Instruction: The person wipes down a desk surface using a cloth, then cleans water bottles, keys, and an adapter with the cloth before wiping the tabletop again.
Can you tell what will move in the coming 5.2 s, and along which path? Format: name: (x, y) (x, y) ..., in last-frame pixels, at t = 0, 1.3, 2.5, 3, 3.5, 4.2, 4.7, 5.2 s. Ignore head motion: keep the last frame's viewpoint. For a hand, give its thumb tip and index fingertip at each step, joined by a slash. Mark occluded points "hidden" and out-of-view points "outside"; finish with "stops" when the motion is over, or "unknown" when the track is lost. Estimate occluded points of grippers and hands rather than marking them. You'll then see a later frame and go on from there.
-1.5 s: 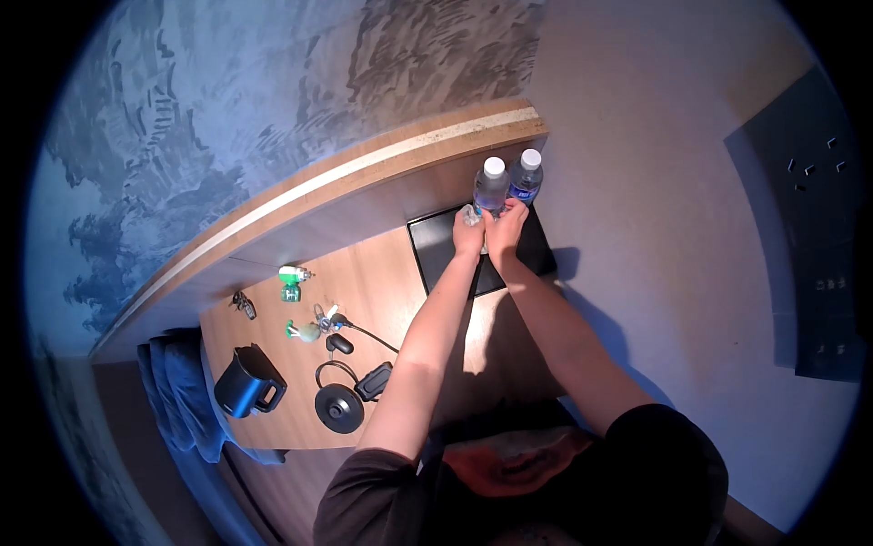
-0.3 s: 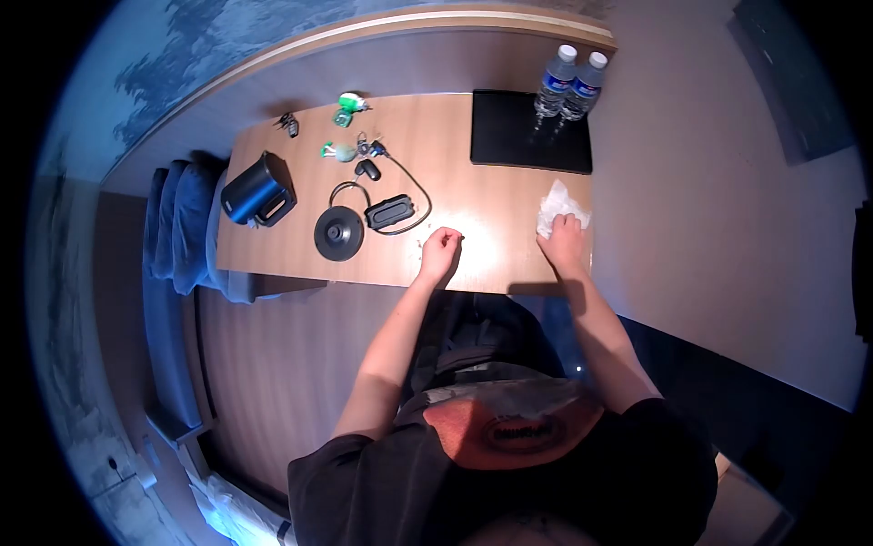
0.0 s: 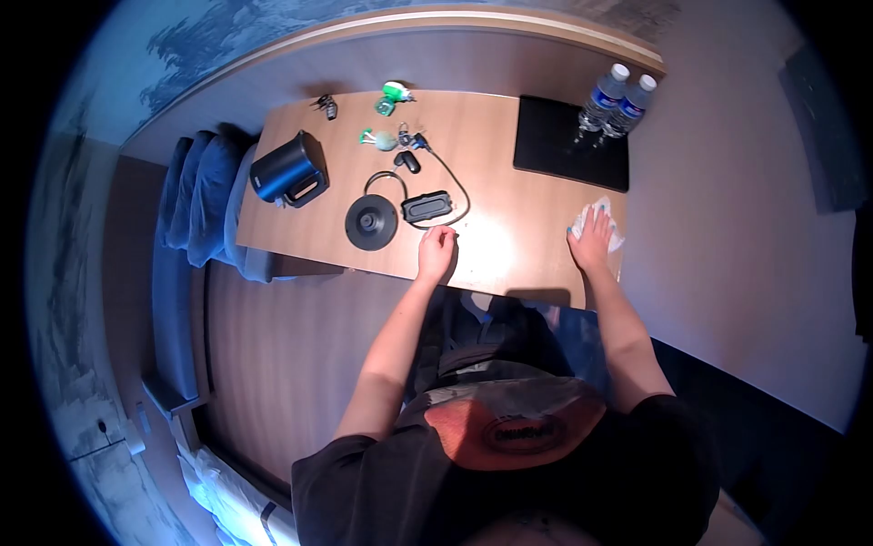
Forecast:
white cloth: (596, 225) (528, 215) (501, 222) (496, 223) (495, 223) (496, 223) (525, 244) (521, 275)
black rectangular case: (427, 206) (359, 170) (337, 143) stops
round black kettle base with cord: (371, 222) (371, 222) (372, 218) (363, 219) (372, 217) (372, 216) (363, 212) (341, 204)
left hand: (449, 233)/(450, 233) (358, 181)/(338, 172) (420, 212)/(424, 203) (351, 164)/(355, 160) (333, 229)/(343, 216) (400, 250)/(375, 206) (378, 231)/(358, 203) (357, 215)/(346, 192)
right hand: (572, 233)/(597, 208) (549, 213)/(537, 197) (514, 215)/(509, 209) (508, 219)/(505, 213) (505, 218)/(502, 215) (512, 217)/(507, 209) (542, 242)/(538, 230) (501, 290)/(521, 268)

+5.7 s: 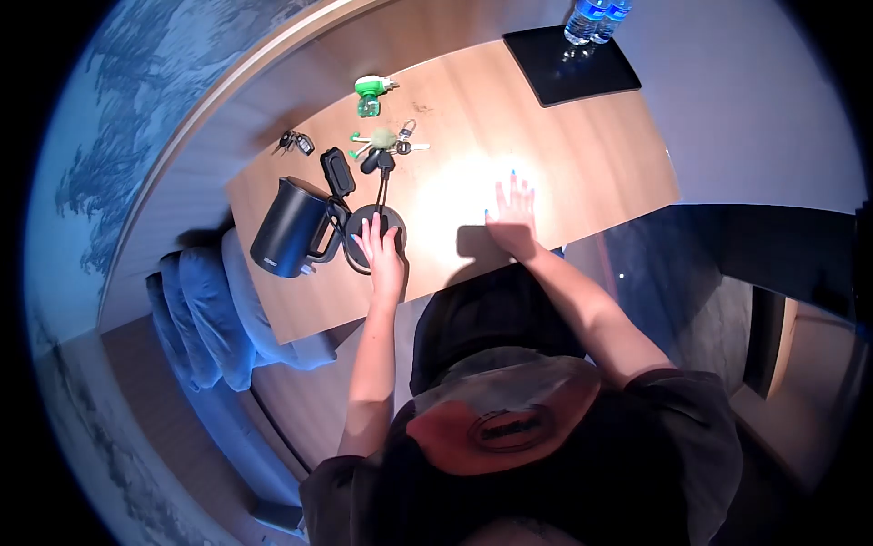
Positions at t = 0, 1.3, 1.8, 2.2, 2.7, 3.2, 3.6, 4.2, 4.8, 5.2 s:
white cloth: (511, 195) (569, 134) (498, 125) (418, 144) (465, 155) (520, 155) (604, 108) (497, 124) (531, 133) (568, 112)
left hand: (389, 246)/(393, 229) (433, 254)/(420, 246) (401, 245)/(391, 265) (402, 255)/(386, 267) (411, 184)/(416, 191) (462, 175)/(463, 174) (486, 171)/(485, 174) (471, 199)/(472, 202) (487, 163)/(501, 162) (492, 167)/(505, 166)
right hand: (487, 212)/(500, 180) (552, 150)/(565, 126) (482, 158)/(486, 124) (421, 147)/(419, 141) (481, 124)/(447, 134) (530, 146)/(509, 139) (599, 122)/(601, 105) (497, 144)/(490, 124) (543, 102)/(519, 111) (570, 129)/(565, 109)

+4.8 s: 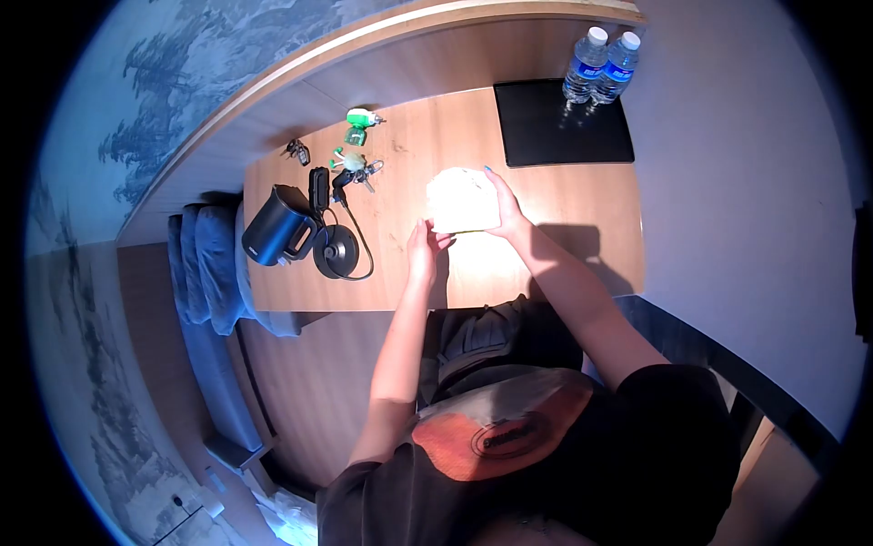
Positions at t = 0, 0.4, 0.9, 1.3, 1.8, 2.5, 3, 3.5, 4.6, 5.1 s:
white cloth: (462, 201) (519, 181) (499, 182) (483, 144) (413, 126) (403, 161) (383, 190) (396, 181) stops
key bunch with green charm: (355, 167) (355, 167) (355, 167) (355, 167) (355, 167) (346, 170) (352, 190) (344, 193) (351, 176) (448, 172)
left hand: (418, 221)/(438, 220) (426, 224)/(446, 223) (399, 229)/(418, 232) (369, 229)/(391, 232) (344, 214)/(349, 216) (358, 177)/(350, 174) (334, 174)/(332, 168) (324, 172)/(320, 169) (327, 162)/(325, 158) (393, 154)/(408, 152)
right hand: (484, 171)/(458, 176) (514, 201)/(518, 178) (470, 200)/(488, 173) (449, 156)/(470, 131) (390, 150)/(391, 121) (384, 185)/(395, 159) (354, 168)/(352, 160) (398, 185)/(403, 185) (425, 210)/(416, 194) (487, 168)/(461, 172)

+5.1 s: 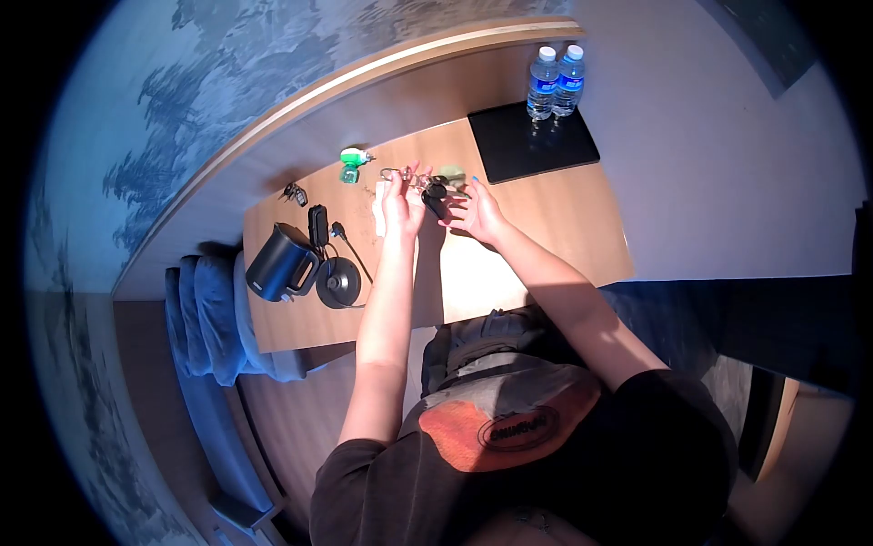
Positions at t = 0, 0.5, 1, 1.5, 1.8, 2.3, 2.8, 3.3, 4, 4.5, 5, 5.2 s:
white cloth: (382, 207) (382, 207) (382, 207) (382, 207) (382, 207) (382, 207) (382, 207) (392, 206) (386, 204) (399, 210) (409, 216) (403, 219)
key bunch with green charm: (439, 184) (510, 164) (558, 133) stops
green and white plug-in adapter: (352, 162) (352, 162) (352, 162) (352, 162) (352, 162) (352, 162) (352, 162) (352, 162) (352, 162) (354, 162) (368, 194) (377, 191)
left hand: (391, 172)/(403, 170) (488, 140)/(494, 140) (551, 113)/(550, 108) (540, 131)/(537, 124) (541, 128)/(534, 120) (530, 128)/(517, 119) (457, 180)/(464, 175) (390, 225)/(393, 217) (345, 187)/(332, 184) (353, 174)/(343, 173) (373, 207)/(373, 196) (380, 206)/(380, 199)
right hand: (472, 178)/(450, 186) (529, 168)/(515, 167) (568, 142)/(565, 136) (571, 125)/(578, 118) (566, 127)/(584, 125) (572, 134)/(587, 122) (493, 159)/(491, 176) (436, 216)/(429, 204) (380, 220)/(380, 204) (393, 210)/(405, 192) (397, 200)/(401, 197) (386, 204)/(388, 196)

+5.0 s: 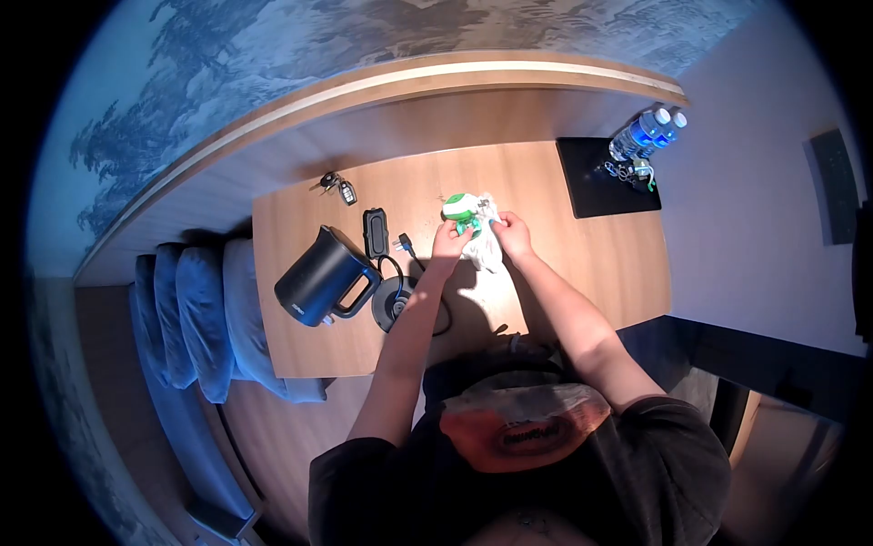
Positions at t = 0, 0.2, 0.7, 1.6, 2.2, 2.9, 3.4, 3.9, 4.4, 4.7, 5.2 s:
white cloth: (484, 235) (484, 240) (484, 235) (481, 234) (484, 241) (484, 264) (464, 240) stops
green and white plug-in adapter: (461, 210) (469, 207) (472, 206) (466, 212) (460, 210) (497, 227) (507, 226) (572, 213) (603, 179) (606, 153) (612, 146)
left hand: (472, 229)/(468, 214) (477, 228)/(472, 218) (477, 227)/(478, 216) (487, 221)/(480, 206) (464, 230)/(466, 215) (504, 257)/(493, 232) (510, 250)/(491, 229) (567, 234)/(558, 209) (599, 193)/(597, 182) (595, 163)/(595, 155) (603, 154)/(603, 143)
right hand: (492, 222)/(492, 218) (489, 229)/(488, 219) (494, 223)/(490, 211) (496, 219)/(484, 215) (503, 230)/(494, 233) (494, 252)/(491, 242) (541, 252)/(541, 218) (569, 238)/(569, 220) (609, 199)/(612, 187) (610, 179)/(613, 160) (610, 167)/(611, 152)

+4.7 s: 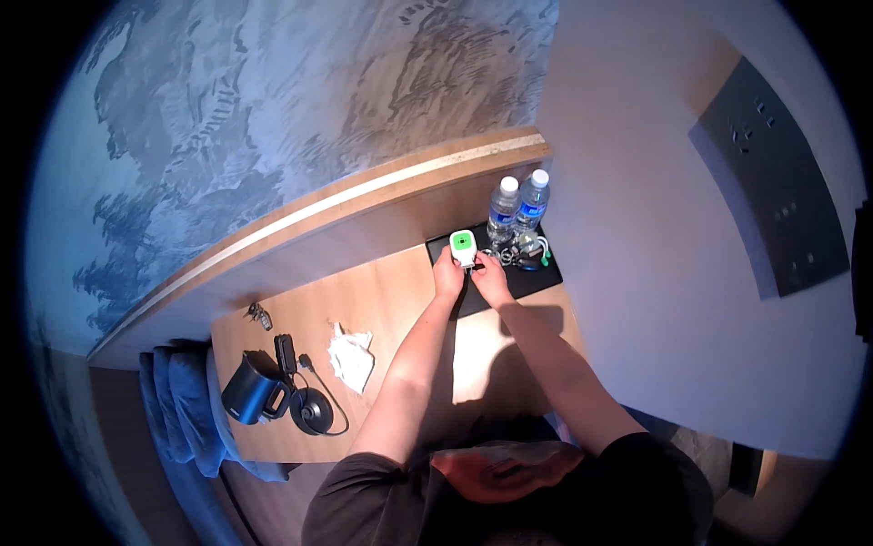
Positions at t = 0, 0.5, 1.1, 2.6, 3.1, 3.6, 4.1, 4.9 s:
white cloth: (351, 358) (351, 358) (351, 358) (344, 366) (350, 368) (356, 379) (367, 373) (397, 276)
green and white plug-in adapter: (464, 247) (479, 233) stops
left hand: (456, 260)/(455, 252) (471, 245)/(470, 232) (399, 325)/(395, 317) (327, 364)/(324, 362) (329, 364)/(333, 358) (341, 372)/(335, 352) (356, 373)/(355, 367) (318, 316)/(311, 308)
right hand: (474, 273)/(475, 251) (481, 257)/(483, 239) (473, 295)/(471, 286) (357, 355)/(350, 352) (365, 350)/(359, 345) (371, 375)/(369, 358) (368, 366)/(362, 360) (391, 279)/(408, 262)

